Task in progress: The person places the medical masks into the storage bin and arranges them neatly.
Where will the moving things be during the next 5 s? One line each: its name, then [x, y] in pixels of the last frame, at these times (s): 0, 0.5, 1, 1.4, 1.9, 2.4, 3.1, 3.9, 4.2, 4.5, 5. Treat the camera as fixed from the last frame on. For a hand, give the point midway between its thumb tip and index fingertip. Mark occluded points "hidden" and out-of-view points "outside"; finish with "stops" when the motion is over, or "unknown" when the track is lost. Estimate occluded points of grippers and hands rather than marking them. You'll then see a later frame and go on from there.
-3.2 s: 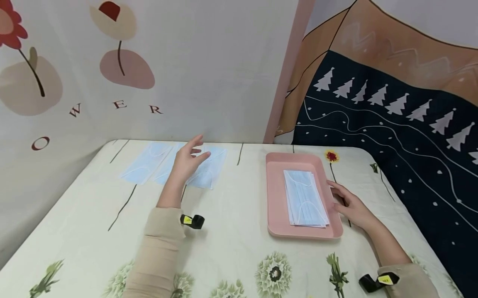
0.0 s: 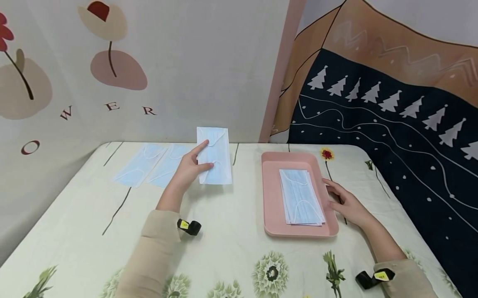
light blue medical mask: [214, 156] [233, 157] [261, 162] [282, 171] [299, 185] [301, 190] [303, 193] stops
left hand: [204, 152] [222, 155] [251, 160] [272, 168] [291, 180] [293, 185] [293, 190] [288, 193] [288, 193] [288, 190] [281, 178]

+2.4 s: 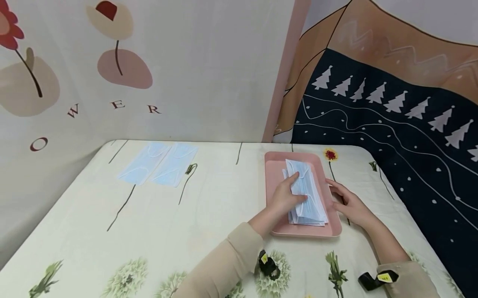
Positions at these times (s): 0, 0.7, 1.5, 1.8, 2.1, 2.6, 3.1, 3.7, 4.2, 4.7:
left hand: [296, 185] [296, 189] [291, 193] [291, 193] [291, 190] [284, 178] [253, 168] [206, 164] [174, 161] [164, 158]

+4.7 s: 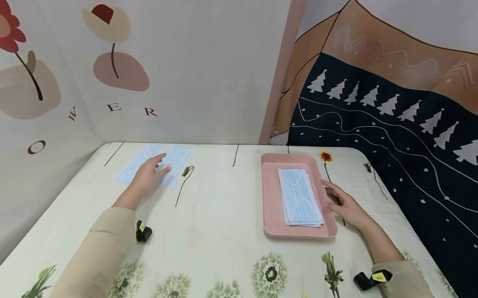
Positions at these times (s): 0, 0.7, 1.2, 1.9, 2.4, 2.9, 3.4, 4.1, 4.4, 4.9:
light blue medical mask: [174, 166] [174, 166] [175, 168] [175, 168] [175, 169] [176, 167] [183, 162] [208, 164] [222, 166] [245, 167]
left hand: [161, 161] [161, 162] [162, 161] [165, 160] [168, 163] [167, 163] [174, 158] [198, 162] [212, 164] [236, 166]

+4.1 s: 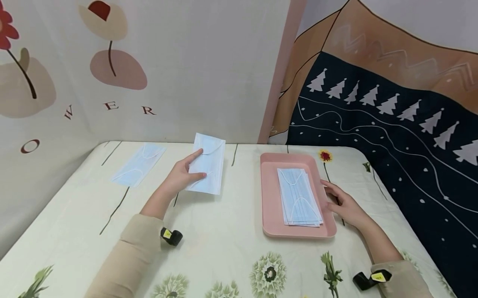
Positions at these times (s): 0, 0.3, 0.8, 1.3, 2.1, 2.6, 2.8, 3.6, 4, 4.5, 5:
light blue medical mask: [207, 164] [221, 166] [244, 167] [268, 172] [292, 185] [296, 190] [297, 190] [303, 195] stops
left hand: [197, 161] [211, 164] [234, 166] [259, 170] [285, 180] [290, 185] [290, 186] [291, 192] [289, 192] [288, 195] [288, 199]

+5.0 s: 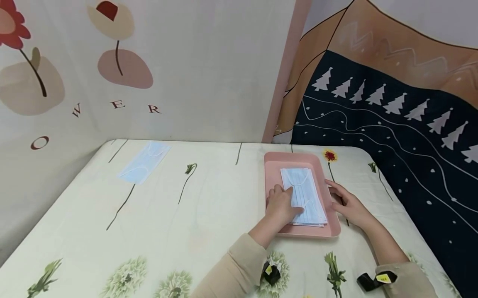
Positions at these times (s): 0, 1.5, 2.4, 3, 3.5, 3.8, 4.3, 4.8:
left hand: [292, 199] [236, 180] [154, 165] [130, 157] [119, 160] [120, 159] [123, 163] [128, 164]

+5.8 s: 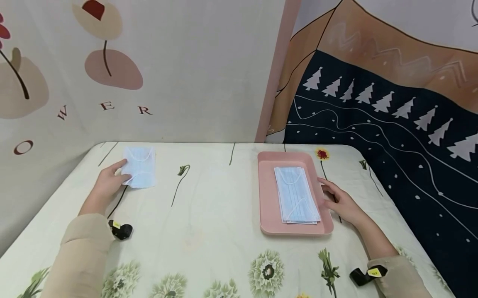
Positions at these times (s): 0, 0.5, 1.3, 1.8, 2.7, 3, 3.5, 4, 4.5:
light blue medical mask: [139, 167] [147, 159] [169, 151] [188, 150] [232, 156] [248, 161] [270, 170] [288, 178] [298, 184]
left hand: [120, 166] [128, 159] [150, 152] [171, 151] [215, 158] [229, 162] [252, 170] [272, 177] [283, 181]

